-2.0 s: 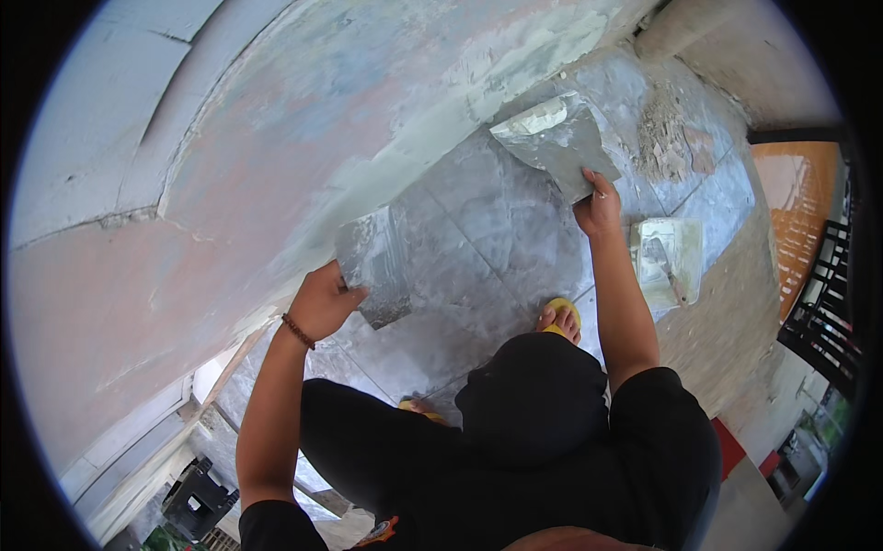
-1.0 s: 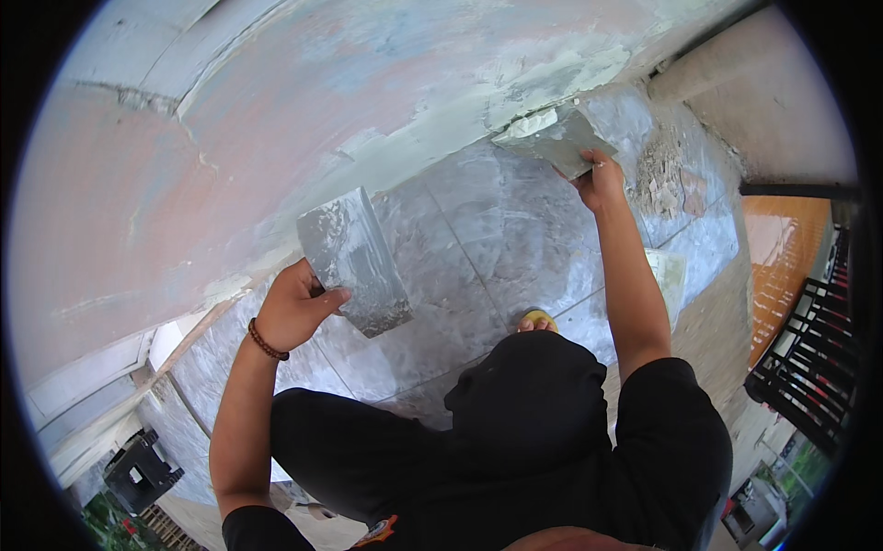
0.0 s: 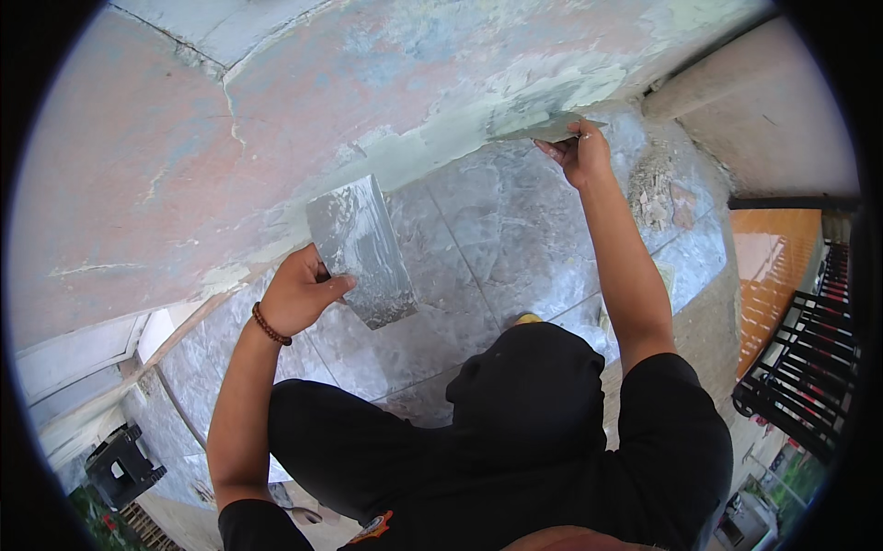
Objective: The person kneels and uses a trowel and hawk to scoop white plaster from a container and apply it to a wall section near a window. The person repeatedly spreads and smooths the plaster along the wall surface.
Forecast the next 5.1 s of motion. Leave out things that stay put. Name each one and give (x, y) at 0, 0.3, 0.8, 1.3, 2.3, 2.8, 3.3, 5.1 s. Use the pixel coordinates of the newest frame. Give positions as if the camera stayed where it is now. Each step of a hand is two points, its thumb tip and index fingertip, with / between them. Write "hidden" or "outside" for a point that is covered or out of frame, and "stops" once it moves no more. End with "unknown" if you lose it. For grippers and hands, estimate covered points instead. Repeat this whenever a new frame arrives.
wide tapered metal plastering blade: (549, 128) (554, 106) (585, 138) (515, 172) (486, 147) (507, 108) (592, 118) (572, 116)
rectangular metal scraper plate: (363, 251) (365, 244) (362, 236) (360, 240) (361, 229) (364, 222) (338, 216) (345, 234)
left hand: (351, 279)/(349, 265) (356, 273)/(351, 258) (351, 266)/(351, 245) (352, 266)/(350, 250) (352, 259)/(350, 241) (354, 251)/(352, 232) (326, 251)/(323, 231) (334, 261)/(330, 246)
right hand: (571, 122)/(556, 117) (590, 91)/(574, 92) (618, 184)/(607, 153) (539, 192)/(531, 179) (510, 127)/(501, 121) (547, 74)/(533, 75) (653, 165)/(631, 136) (649, 170)/(615, 132)

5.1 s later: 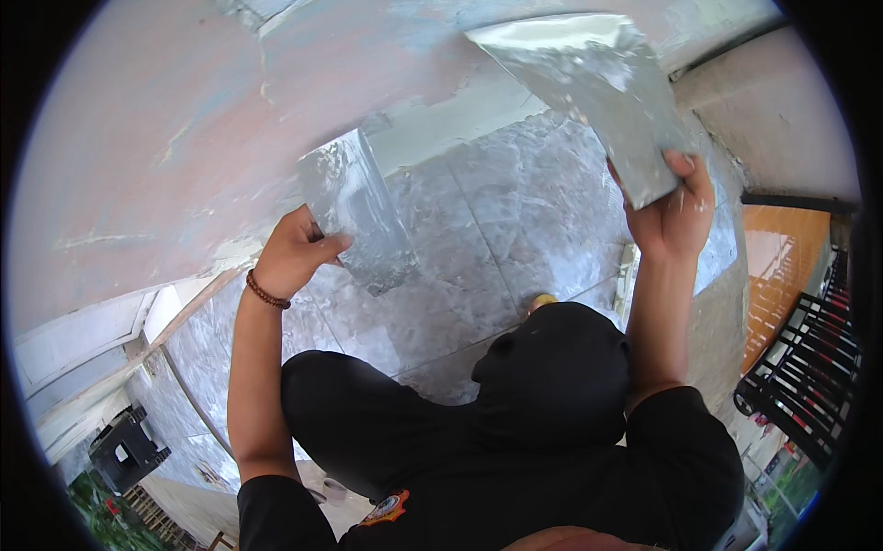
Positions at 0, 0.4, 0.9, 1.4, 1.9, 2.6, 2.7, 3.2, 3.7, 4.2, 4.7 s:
wide tapered metal plastering blade: (600, 91) (557, 139) (563, 97) (626, 70) (660, 157) (684, 202) (677, 223) (682, 226) (647, 162) (626, 156) (594, 116)
rectangular metal scraper plate: (359, 209) (346, 209) (346, 208) (349, 206) (548, 152) (615, 122) (620, 112) (625, 87) (627, 121) (492, 166) (425, 197)
left hand: (346, 237)/(342, 222) (333, 233)/(333, 212) (334, 231)/(335, 214) (338, 228)/(341, 209) (530, 143)/(536, 142) (601, 111)/(608, 112) (602, 110)/(609, 109) (614, 101)/(618, 91) (595, 140)/(603, 127) (467, 182)/(478, 164) (405, 213)/(380, 218)
right hand: (680, 151)/(643, 111) (585, 153)/(577, 141) (603, 95)/(585, 89) (685, 111)/(664, 91) (657, 225)/(656, 210) (679, 257)/(685, 242) (695, 275)/(694, 263) (699, 277)/(693, 260) (680, 222)/(671, 203) (652, 200)/(643, 187) (620, 129)/(612, 126)

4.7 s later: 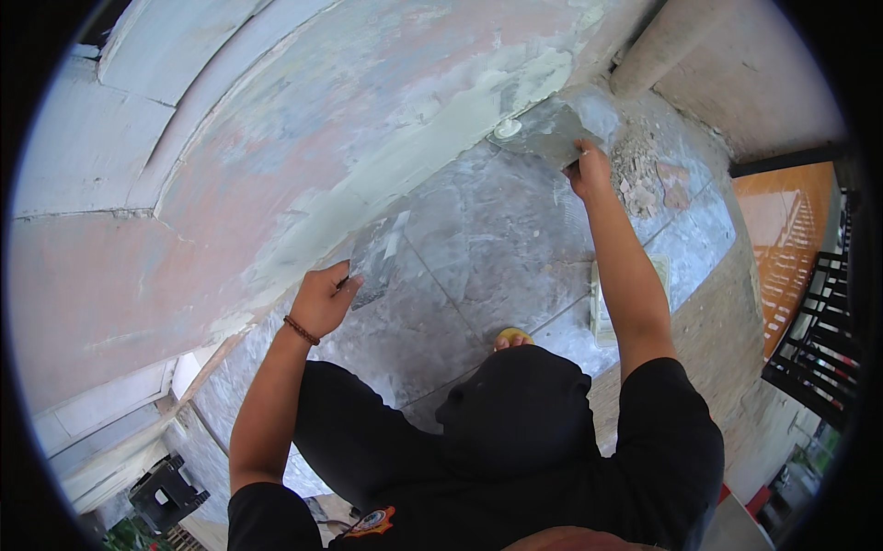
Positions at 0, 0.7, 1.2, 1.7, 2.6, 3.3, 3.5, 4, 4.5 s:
wide tapered metal plastering blade: (548, 132) (535, 81) (599, 28) (529, 154) (523, 105) (562, 147) (510, 179) (480, 167) (485, 125)
rectangular metal scraper plate: (375, 262) (371, 264) (372, 265) (368, 264) (364, 264) (362, 257) stops
left hand: (359, 280)/(339, 287) (354, 284)/(334, 293) (352, 284)/(332, 292) (352, 282)/(333, 292) (348, 282)/(328, 294) (345, 277)/(350, 272) (341, 280)/(346, 273) (340, 279)/(341, 280) (342, 279)/(343, 282)
right hand: (577, 139)/(570, 137) (572, 43)/(562, 52) (665, 28)/(642, 29) (566, 166)/(559, 160) (570, 82)/(553, 85) (603, 182)/(590, 167) (547, 196)/(537, 187) (514, 163)/(499, 161) (540, 102)/(520, 105)

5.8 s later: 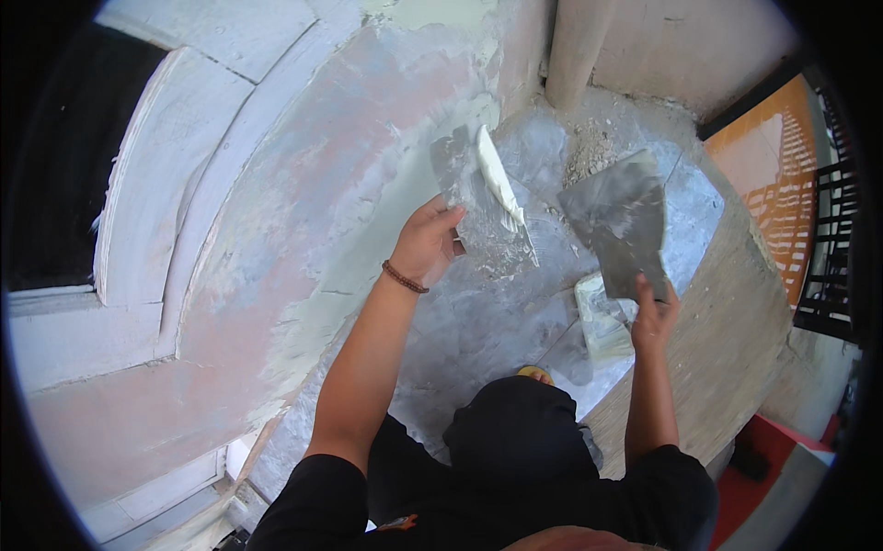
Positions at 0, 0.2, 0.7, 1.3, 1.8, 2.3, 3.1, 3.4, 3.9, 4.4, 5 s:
wide tapered metal plastering blade: (621, 218) (604, 272) (552, 236) (538, 243) (530, 182) (515, 162) (475, 124) (474, 85) (601, 169) (563, 285) (536, 290)
rectangular metal scraper plate: (483, 200) (460, 219) (462, 214) (446, 249) (383, 322) (377, 338) (371, 346) (374, 344) (404, 278) (467, 263) (468, 264)
small putty knife with handle: (627, 316) (627, 316) (627, 316) (627, 316) (627, 316) (627, 316) (627, 316) (627, 316) (627, 316) (627, 316) (646, 317)
left hand: (458, 210)/(474, 201) (447, 240)/(453, 232) (461, 265)/(462, 267) (402, 292)/(417, 267) (376, 354)/(371, 350) (370, 367)/(362, 372) (363, 376)/(363, 373) (367, 371)/(364, 373) (409, 311)/(410, 307) (486, 287)/(481, 277) (492, 300)/(490, 289)
right hand: (639, 280)/(642, 263) (645, 309)/(642, 296) (605, 262)/(591, 255) (586, 260)/(570, 250) (574, 190)/(567, 184) (550, 159)/(547, 158) (495, 68)/(502, 83) (492, 21)/(497, 37) (651, 224)/(641, 211) (554, 335)/(560, 323) (650, 333)/(655, 323)

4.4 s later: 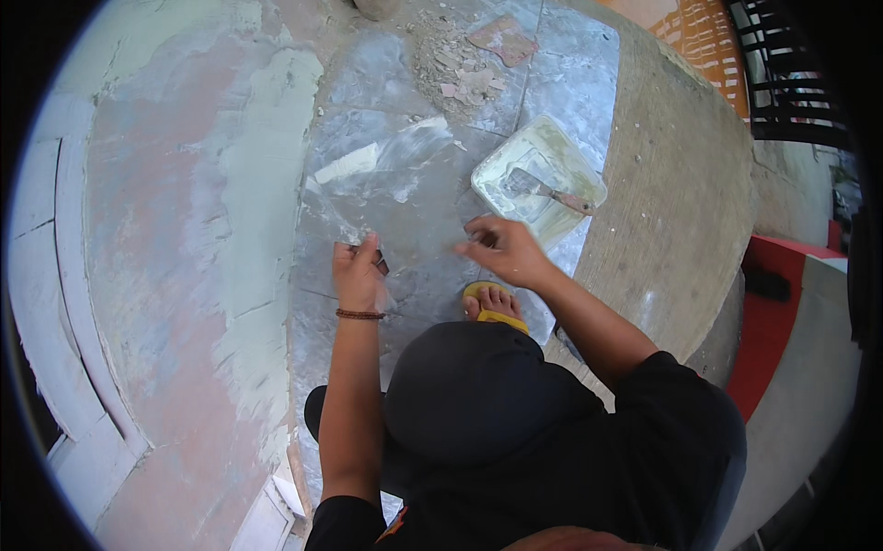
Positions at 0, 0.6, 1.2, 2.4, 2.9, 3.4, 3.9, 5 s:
wide tapered metal plastering blade: (403, 200) (403, 215) (389, 275) stops
rectangular metal scraper plate: (342, 220) (356, 218) (337, 261) (351, 245) hidden hidden hidden hidden
square plastic plaster container: (538, 182) (538, 182) (548, 177) (544, 180) (456, 163) (402, 173) (365, 138) (333, 97)
small putty knife with handle: (549, 191) (566, 184) (596, 168) (602, 160) (527, 167) (383, 112) (384, 83) (381, 64)
left hand: (372, 234)/(364, 227) (395, 241)/(389, 230) (374, 285)/(371, 273) (368, 261)/(348, 254) (418, 201)/(400, 187) (345, 174)/(341, 146) (294, 148)/(295, 112) (235, 146)/(228, 101)
right hand: (467, 247)/(471, 231) (583, 198)/(584, 185) (601, 180)/(610, 169) (601, 179)/(604, 176) (523, 189)/(524, 187) (465, 96)/(438, 88) (468, 64)/(431, 58) (468, 63)/(442, 47)

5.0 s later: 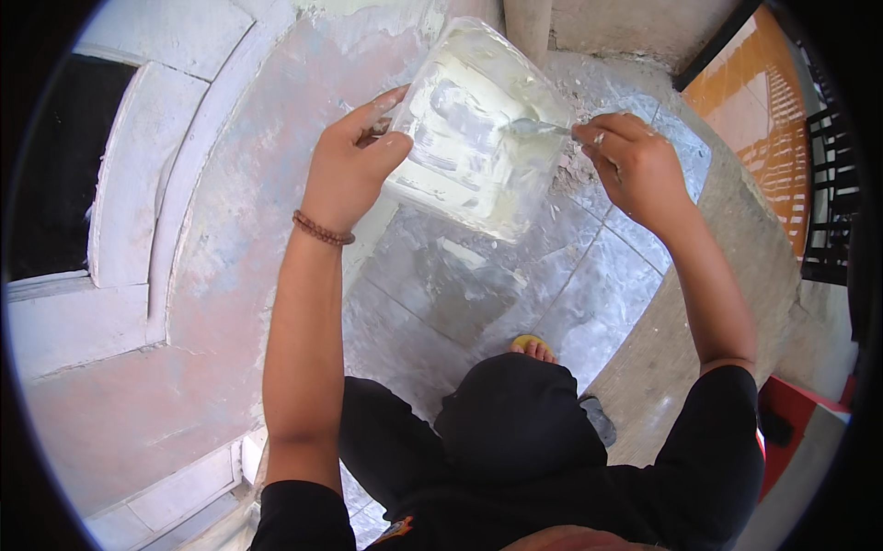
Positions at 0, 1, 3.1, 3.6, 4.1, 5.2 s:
square plastic plaster container: (476, 131) (492, 113) (489, 131) (485, 130) (482, 130) (463, 135)
small putty knife with handle: (549, 129) (473, 134) (462, 176) (472, 182) (479, 128) (495, 156)
left hand: (406, 133)/(406, 93) (412, 126)/(413, 101) (401, 134)/(408, 112) unknown
right hand: (594, 150)/(581, 130) (523, 194)/(500, 163) (517, 245)/(507, 230) (540, 243)/(530, 229) (535, 182)/(522, 171) (550, 191)/(539, 181)

